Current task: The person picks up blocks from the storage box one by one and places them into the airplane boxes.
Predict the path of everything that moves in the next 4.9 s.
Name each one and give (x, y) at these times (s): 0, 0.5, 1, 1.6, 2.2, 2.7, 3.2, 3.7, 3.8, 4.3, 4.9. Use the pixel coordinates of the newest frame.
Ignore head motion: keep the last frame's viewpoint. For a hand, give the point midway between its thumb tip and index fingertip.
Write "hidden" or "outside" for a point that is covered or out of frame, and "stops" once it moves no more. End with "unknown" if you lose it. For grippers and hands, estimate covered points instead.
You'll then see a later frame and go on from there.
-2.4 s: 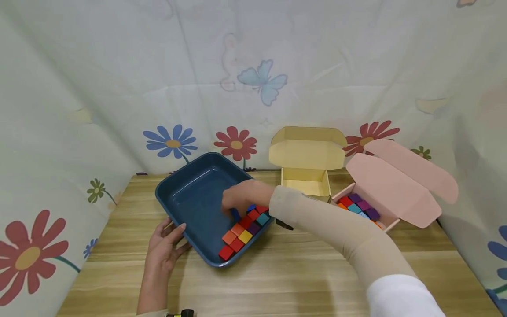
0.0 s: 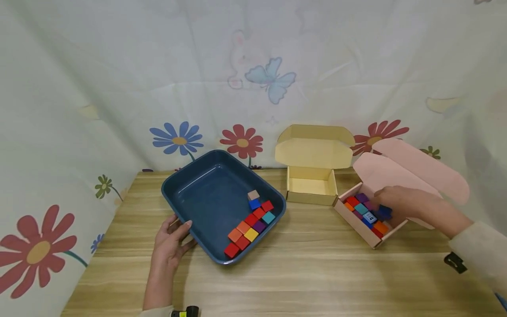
blue block: (384, 212) (386, 217) (389, 222) stops
plain wooden block: (253, 195) (253, 195) (253, 195) (253, 195) (253, 195) hidden hidden hidden hidden (247, 183) (275, 176)

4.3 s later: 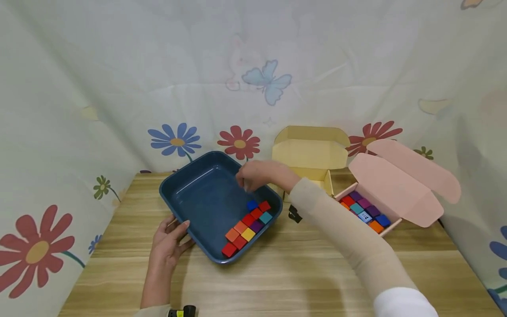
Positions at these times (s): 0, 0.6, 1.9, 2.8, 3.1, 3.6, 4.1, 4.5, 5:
plain wooden block: (245, 183) (272, 176) hidden (322, 191) stops
right hand: (240, 189) (266, 179) (309, 175) (310, 192) (293, 181) (258, 187) (225, 204) (217, 225) (217, 241)

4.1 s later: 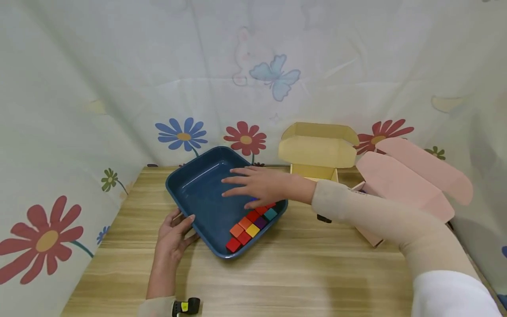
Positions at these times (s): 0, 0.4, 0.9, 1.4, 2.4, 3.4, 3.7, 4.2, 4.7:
orange block: (236, 231) (236, 231) hidden hidden hidden (256, 195) (264, 189) (285, 178) (299, 175)
right hand: (231, 201) (223, 222) (222, 237) (226, 234) (230, 229) (251, 201) (259, 193) (280, 180) (293, 177)

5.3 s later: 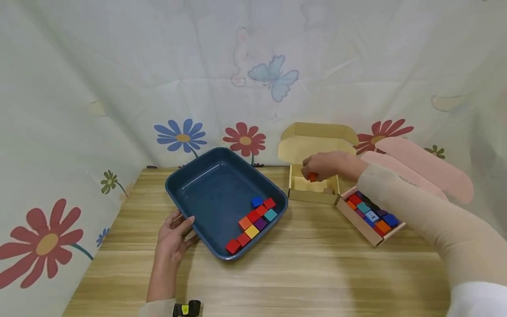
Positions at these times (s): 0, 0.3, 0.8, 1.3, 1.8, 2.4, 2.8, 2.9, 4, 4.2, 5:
orange block: (313, 177) (322, 178) (327, 181) (326, 182) (326, 184) (329, 187) stops
right hand: (306, 179) (313, 179) (319, 182) (319, 183) (321, 187) (301, 180) (280, 183) (278, 185) (233, 228) (227, 238) (221, 248)

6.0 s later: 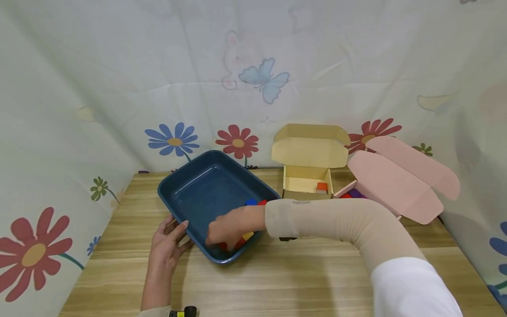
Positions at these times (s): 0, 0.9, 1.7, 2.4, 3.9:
red block: (223, 245) (231, 211) (268, 185) (303, 172) (319, 182)
right hand: (219, 246) (225, 215) (261, 190) (295, 173) (311, 179)

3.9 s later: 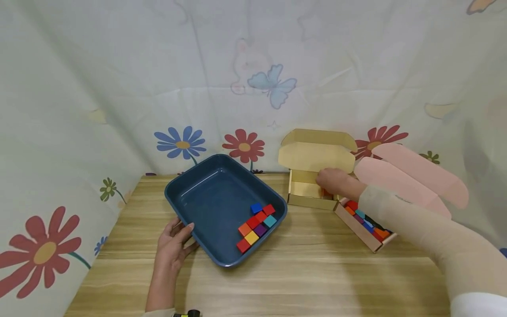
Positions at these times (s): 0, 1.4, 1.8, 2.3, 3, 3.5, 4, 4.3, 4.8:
blue block: (257, 209) (257, 209) (257, 209) (257, 209) (257, 209) (258, 207) (244, 200) (244, 202) (246, 195)
right hand: (317, 183) (258, 190) (236, 191) (227, 202) (242, 211) (245, 212) (242, 209) (239, 208) (240, 199)

